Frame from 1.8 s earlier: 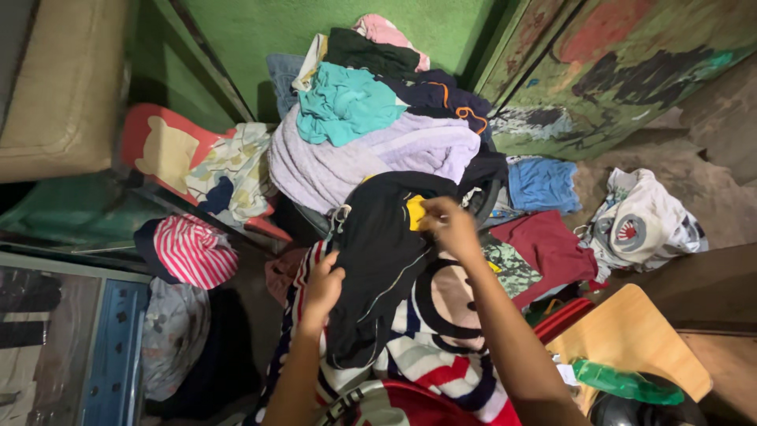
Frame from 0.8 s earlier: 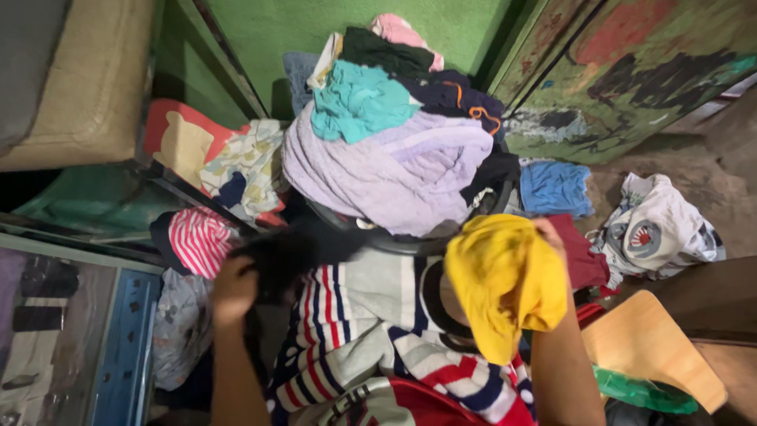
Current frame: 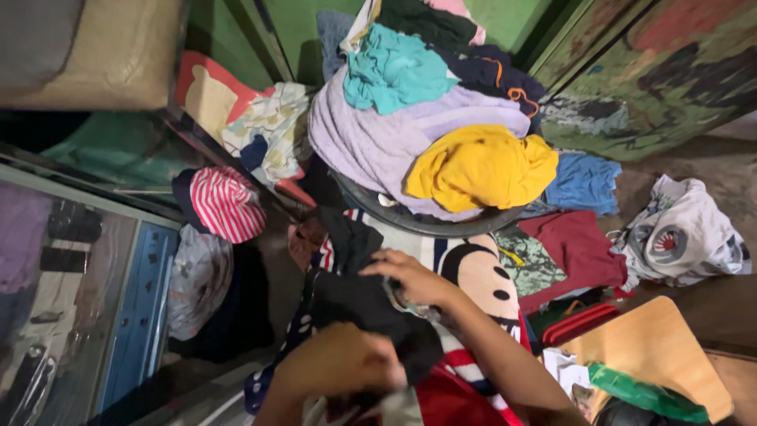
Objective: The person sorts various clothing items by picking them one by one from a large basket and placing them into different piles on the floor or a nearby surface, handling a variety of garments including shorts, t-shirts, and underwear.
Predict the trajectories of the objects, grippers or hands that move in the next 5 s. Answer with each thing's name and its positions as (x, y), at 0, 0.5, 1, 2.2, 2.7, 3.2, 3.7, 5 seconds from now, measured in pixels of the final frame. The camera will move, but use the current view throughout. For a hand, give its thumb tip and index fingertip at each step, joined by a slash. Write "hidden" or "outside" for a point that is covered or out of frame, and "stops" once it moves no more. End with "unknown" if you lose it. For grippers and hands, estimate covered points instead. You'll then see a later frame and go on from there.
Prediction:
black drawstring shorts: (367, 308) (391, 324) (422, 264) (437, 261) (453, 243) (475, 249) (488, 297) (574, 181)
yellow shirt: (481, 168) (481, 168) (481, 168) (481, 168) (481, 168) (481, 168) (481, 168) (459, 179)
left hand: (395, 380)/(391, 368) (410, 292)/(406, 282) (433, 281)/(429, 239) (362, 184)/(345, 177) (373, 201)/(392, 181) (426, 161)/(444, 152) (570, 382)/(586, 341) (377, 200)/(387, 188)
right hand: (398, 290)/(369, 269) (428, 264)/(431, 251) (468, 240)/(471, 229) (567, 327)/(571, 323) (585, 269)/(602, 244) (639, 245)/(621, 237) (580, 329)/(570, 299) (467, 222)/(485, 187)

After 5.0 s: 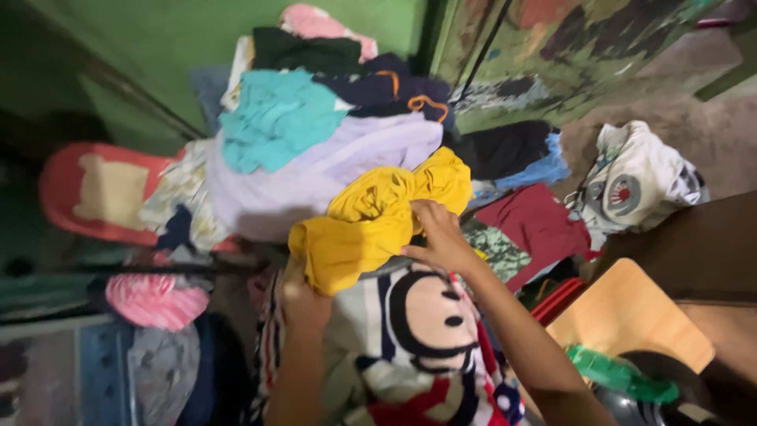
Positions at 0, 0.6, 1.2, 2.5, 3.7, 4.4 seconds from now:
yellow shirt: (373, 219) (325, 293) (339, 323) (325, 367) (361, 342) (355, 355)
left hand: (302, 256)/(311, 236) (221, 324)/(220, 303) (322, 302)/(327, 295) (346, 365)/(314, 313) (328, 284)/(334, 263) (362, 277)/(372, 252)
right hand: (407, 244)/(413, 203) (430, 324)/(417, 312) (406, 254)/(414, 248) (361, 216)/(358, 213) (440, 268)/(408, 230) (365, 287)/(354, 266)

